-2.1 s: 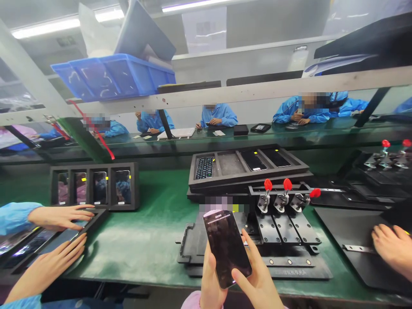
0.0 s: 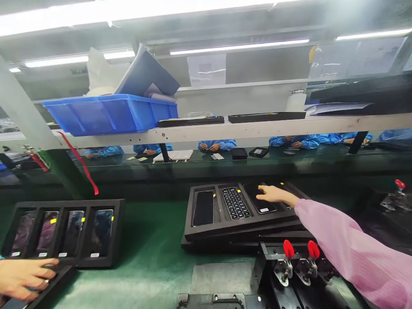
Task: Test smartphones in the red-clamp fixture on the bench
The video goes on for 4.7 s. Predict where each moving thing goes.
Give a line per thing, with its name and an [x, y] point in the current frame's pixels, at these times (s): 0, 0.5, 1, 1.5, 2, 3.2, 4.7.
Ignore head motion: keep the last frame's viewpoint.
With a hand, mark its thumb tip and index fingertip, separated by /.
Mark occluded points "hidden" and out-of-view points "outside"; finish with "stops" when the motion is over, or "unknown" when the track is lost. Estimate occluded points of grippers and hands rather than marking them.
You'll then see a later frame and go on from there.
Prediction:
black smartphone with yellow tag: [259, 197] [260, 196] [256, 202] outside outside outside outside
right hand: [257, 188]/[257, 188] [259, 187]/[259, 187] [268, 193]/[252, 178] outside outside outside outside

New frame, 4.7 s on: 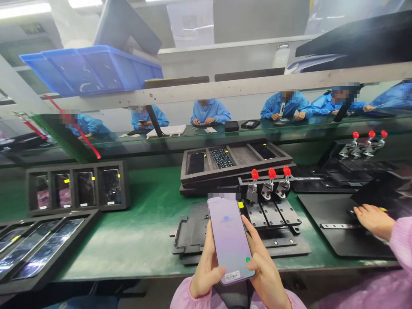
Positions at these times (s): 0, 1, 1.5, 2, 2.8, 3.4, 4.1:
left hand: [222, 265]/[217, 215] [222, 258]/[212, 219] [223, 259]/[214, 218] [233, 263]/[215, 223] [221, 262]/[212, 220] [218, 263]/[211, 221] [217, 260]/[212, 218]
right hand: [250, 264]/[243, 218] [243, 253]/[243, 220] [240, 248]/[243, 220] [237, 238]/[245, 222] [240, 252]/[241, 220] [241, 254]/[241, 220] [238, 250]/[237, 220]

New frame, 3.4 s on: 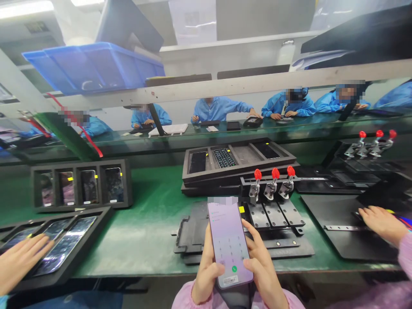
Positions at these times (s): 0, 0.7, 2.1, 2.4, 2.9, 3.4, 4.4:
black smartphone with yellow tag: [230, 243] [227, 241] [198, 233] [202, 234] [201, 232] [204, 232] [237, 229]
left hand: [220, 264]/[213, 221] [220, 261]/[214, 218] [192, 249]/[184, 227] [179, 258]/[186, 250] [171, 246]/[169, 237] [178, 231]/[172, 221] [207, 235]/[201, 218]
right hand: [244, 256]/[243, 221] [241, 252]/[240, 221] [214, 256]/[214, 211] [221, 251]/[214, 208] [220, 245]/[207, 210] [224, 240]/[227, 213] [277, 259]/[274, 254]

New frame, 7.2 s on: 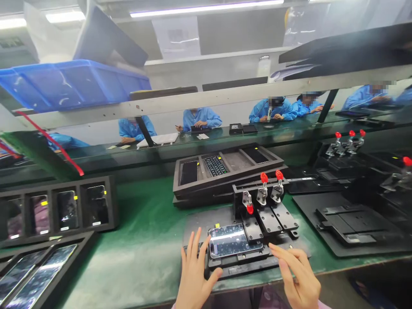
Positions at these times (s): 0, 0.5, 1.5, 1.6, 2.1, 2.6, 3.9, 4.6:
left hand: [218, 263]/[211, 237] [219, 256]/[214, 233] [187, 240]/[184, 234] [187, 240]/[185, 234] [186, 240]/[185, 234] [186, 240]/[185, 235] [200, 248]/[201, 243] [202, 247]/[204, 243]
right hand: [281, 263]/[273, 254] [287, 265]/[280, 256] [303, 245]/[306, 256] [301, 244]/[305, 257] [301, 243]/[304, 258] [302, 243]/[304, 256] [275, 220]/[275, 222] [263, 194]/[258, 180]

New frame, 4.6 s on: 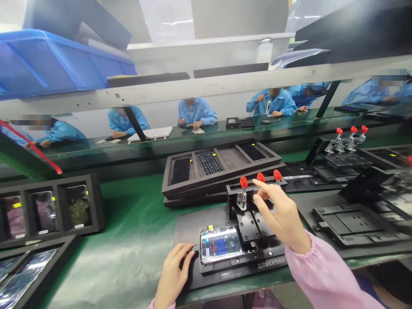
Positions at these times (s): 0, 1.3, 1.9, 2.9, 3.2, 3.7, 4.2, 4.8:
black smartphone with yellow tag: [227, 243] [227, 243] [227, 243] [235, 242] [239, 241] stops
black sliding phone cradle: [229, 252] [229, 252] [229, 252] [238, 253] [242, 252] stops
red-handled toggle clamp: [260, 185] [262, 199] [258, 200] [260, 196] [262, 197] [263, 198] [259, 202] [259, 202]
left hand: [192, 252]/[195, 247] [208, 250]/[209, 238] [206, 251]/[207, 239] [201, 251]/[201, 237] [208, 248]/[208, 244] [207, 250]/[205, 240] [205, 252]/[203, 242] [224, 254]/[222, 231]
right hand: [260, 199]/[254, 183] [278, 218]/[272, 208] [275, 222]/[262, 212] [270, 193]/[266, 193] [273, 198]/[268, 194] [274, 203]/[270, 201] [263, 219]/[261, 210] [285, 234]/[277, 223]

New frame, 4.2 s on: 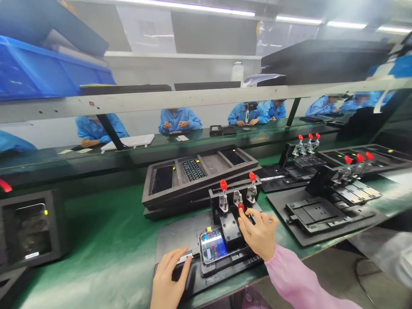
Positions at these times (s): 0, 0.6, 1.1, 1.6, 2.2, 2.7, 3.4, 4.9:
black smartphone with yellow tag: [223, 243] [223, 243] [223, 243] [223, 243] [223, 243] [223, 243] [223, 243] [239, 234]
black sliding phone cradle: [226, 252] [226, 252] [226, 252] [226, 252] [226, 252] [226, 252] [226, 252] [241, 244]
red-handled toggle clamp: [239, 203] [239, 202] [239, 202] [239, 202] [239, 202] [239, 202] [238, 202] [240, 193]
left hand: [189, 260]/[187, 250] [208, 258]/[206, 236] [208, 261]/[199, 233] [204, 260]/[195, 234] [182, 254]/[178, 239] [185, 255]/[182, 240] [185, 256]/[182, 241] [205, 252]/[204, 245]
right hand: [243, 218]/[240, 210] [261, 229]/[253, 220] [276, 234]/[270, 226] [274, 230]/[274, 222] [265, 216]/[268, 208] [252, 210]/[255, 199] [244, 208]/[247, 197] [257, 181]/[255, 175]

